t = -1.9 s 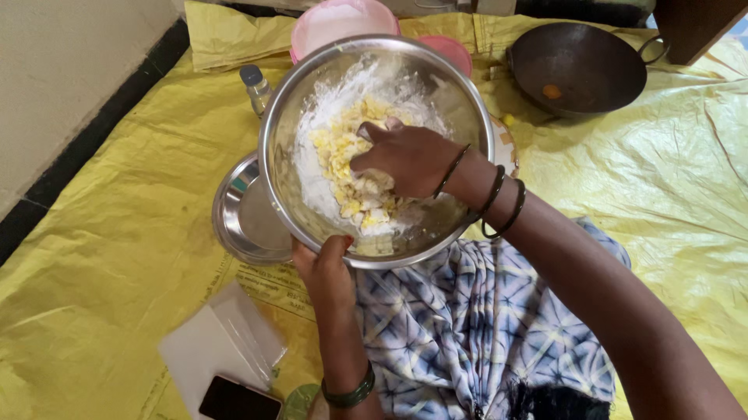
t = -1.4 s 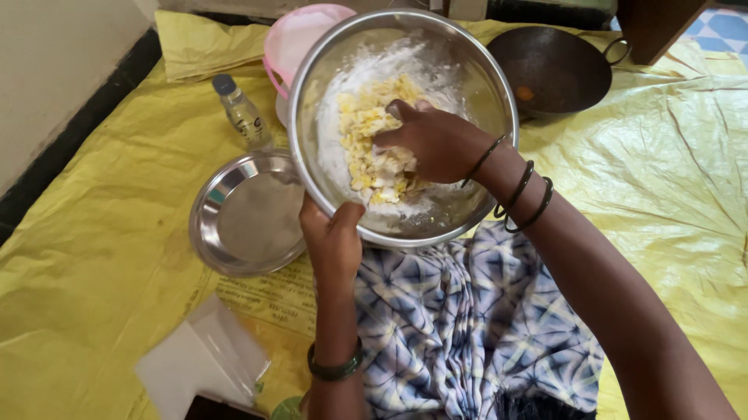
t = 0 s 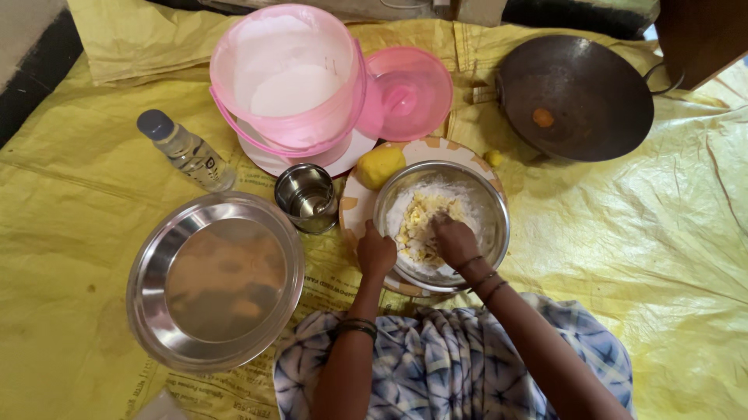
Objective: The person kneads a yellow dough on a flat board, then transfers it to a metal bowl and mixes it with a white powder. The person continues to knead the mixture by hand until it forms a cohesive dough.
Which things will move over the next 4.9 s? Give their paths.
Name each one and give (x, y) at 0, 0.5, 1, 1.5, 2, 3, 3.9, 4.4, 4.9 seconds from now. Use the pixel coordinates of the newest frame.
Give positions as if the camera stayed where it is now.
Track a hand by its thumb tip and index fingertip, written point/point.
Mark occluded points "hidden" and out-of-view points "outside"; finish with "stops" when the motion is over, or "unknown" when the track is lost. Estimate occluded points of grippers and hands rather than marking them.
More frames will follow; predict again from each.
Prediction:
yellow dough mixed with flour: (429, 228) (428, 229) (412, 225) (412, 225) (412, 225) (423, 230) stops
left hand: (386, 238)/(375, 222) (388, 233)/(365, 215) (410, 224)/(415, 221) (406, 225)/(446, 237) (424, 266)/(468, 271) (382, 223)/(376, 207) (380, 231)/(374, 198) (378, 231)/(371, 197) (378, 225)/(371, 199)
right hand: (438, 237)/(434, 221) (443, 235)/(429, 227) (430, 185)/(430, 174) (445, 171)/(434, 165) (441, 143)/(440, 138) (417, 211)/(435, 194) (412, 247)/(394, 228) (439, 202)/(443, 185) (412, 263)/(398, 231)

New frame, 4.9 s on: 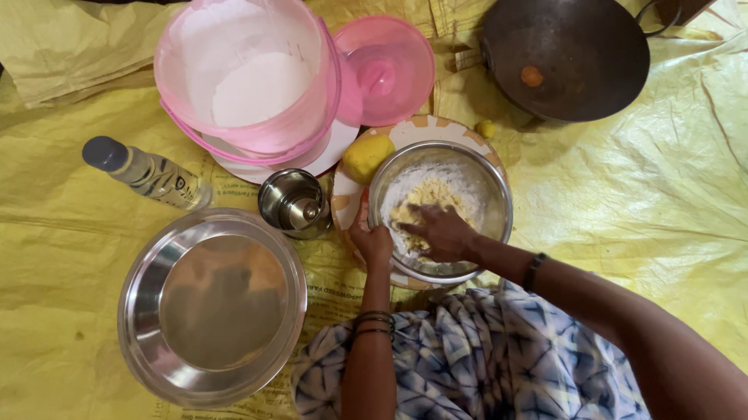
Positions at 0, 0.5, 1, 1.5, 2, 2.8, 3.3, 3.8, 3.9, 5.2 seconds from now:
yellow dough mixed with flour: (430, 216) (426, 214) (430, 209) (427, 211) (433, 194) (428, 221) (430, 213) (437, 218) (437, 218) (443, 213)
right hand: (423, 254)/(403, 221) (415, 200)/(416, 178) (433, 221)/(444, 182) (406, 233)/(392, 211) (458, 199)/(454, 186) (417, 252)/(400, 214) (421, 206)/(421, 186) (434, 238)/(446, 202) (431, 257)/(428, 217) (414, 216)/(435, 176)

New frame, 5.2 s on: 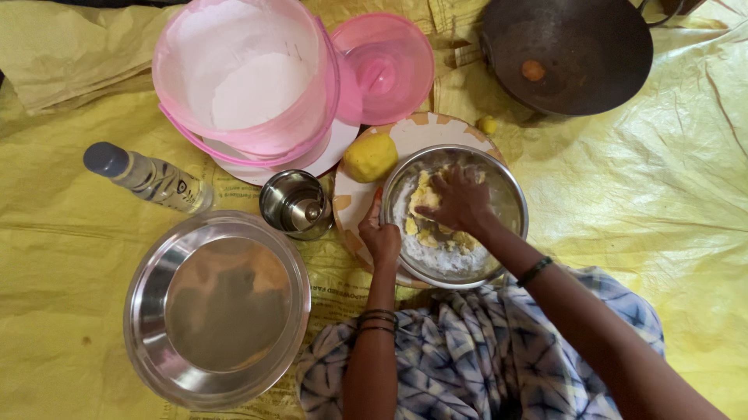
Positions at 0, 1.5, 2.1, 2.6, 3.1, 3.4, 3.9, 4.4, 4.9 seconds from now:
yellow dough mixed with flour: (445, 208) (452, 203) (433, 208) (443, 202) (440, 208) (435, 212) (438, 207) (432, 220) (432, 225)
right hand: (416, 212)/(437, 171) (468, 230)/(461, 176) (431, 227)/(415, 193) (460, 243)/(438, 217) (460, 203)/(451, 191) (456, 203)/(437, 185) (451, 196)/(444, 172) (413, 183)/(428, 171) (443, 267)/(420, 242)

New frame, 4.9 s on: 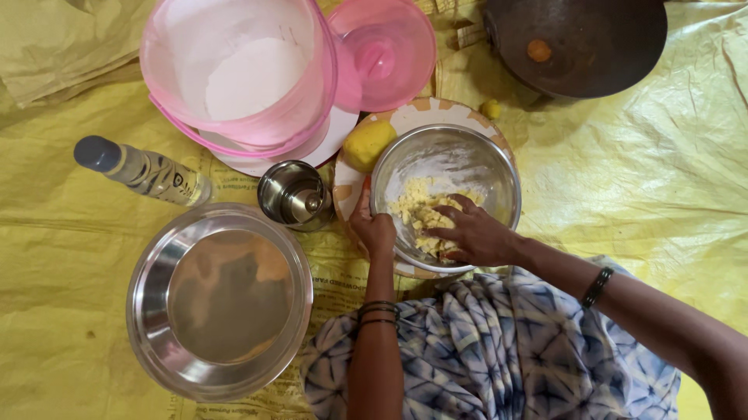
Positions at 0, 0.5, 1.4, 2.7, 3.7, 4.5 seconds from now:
right hand: (443, 258)/(419, 233) (413, 205)/(406, 177) (430, 234)/(406, 215) (397, 216)/(401, 182) (423, 224)/(407, 205) (444, 239)/(417, 224)

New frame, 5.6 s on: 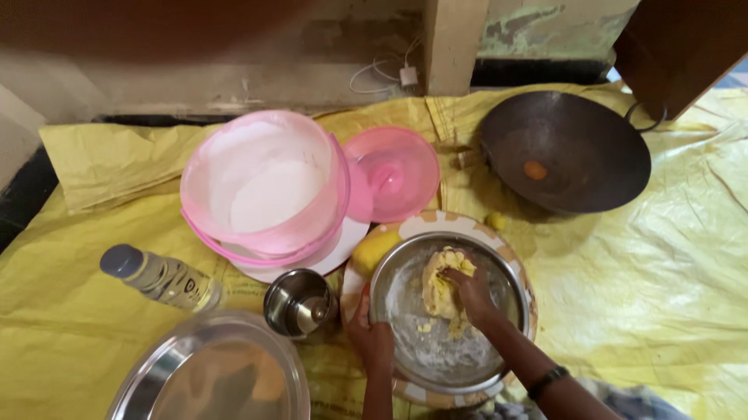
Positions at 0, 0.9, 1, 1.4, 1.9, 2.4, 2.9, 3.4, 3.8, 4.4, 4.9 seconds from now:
yellow dough mixed with flour: (446, 283) (437, 310) (435, 314) (434, 321) (446, 293) (435, 308) (430, 305) (432, 320) (434, 318) (442, 309) (428, 318)
left hand: (378, 306)/(370, 282) (383, 318)/(370, 284) (383, 314)/(371, 284) (383, 322)/(373, 288) (381, 320)/(368, 291) stops
right hand: (446, 270)/(451, 251) (445, 297)/(451, 277) (416, 294)/(438, 279) (438, 352)/(405, 328) (443, 282)/(444, 272) (445, 353)/(421, 327) (423, 272)/(432, 269) (444, 363)/(413, 340) (425, 333)/(409, 310) (467, 352)/(442, 331) (418, 350)/(412, 301)

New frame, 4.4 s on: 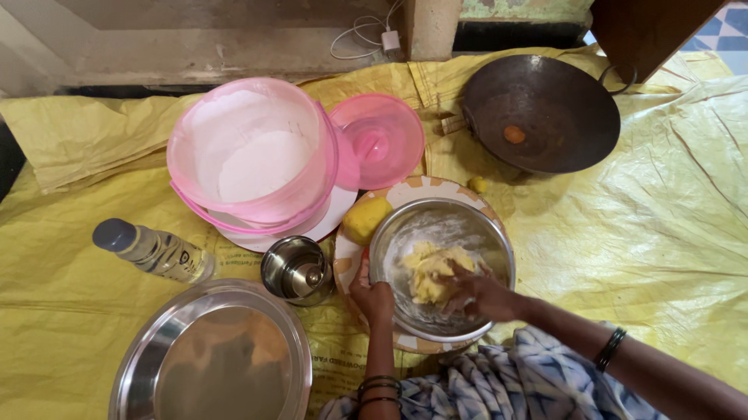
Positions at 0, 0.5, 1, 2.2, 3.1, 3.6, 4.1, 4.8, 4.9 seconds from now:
steel mixing bowl: (442, 270) (442, 271) (444, 271) (443, 270) (433, 269) (439, 271) (436, 268) (425, 280) (425, 280)
yellow dough mixed with flour: (437, 272) (424, 282) (423, 274) stops
left hand: (380, 284)/(367, 256) (381, 282)/(366, 255) (380, 281)/(367, 252) (378, 284)/(365, 255) (369, 284)/(356, 255) (376, 288)/(362, 253) (380, 282)/(353, 252) (237, 204)/(209, 229) (235, 199)/(211, 221)
right hand: (461, 311)/(438, 293) (415, 311)/(407, 267) (416, 274)/(410, 247) (424, 264)/(437, 280) (430, 244)/(430, 249) (440, 246)/(440, 250) (443, 251)/(447, 248) (372, 228)/(361, 221) (340, 202)/(331, 198)

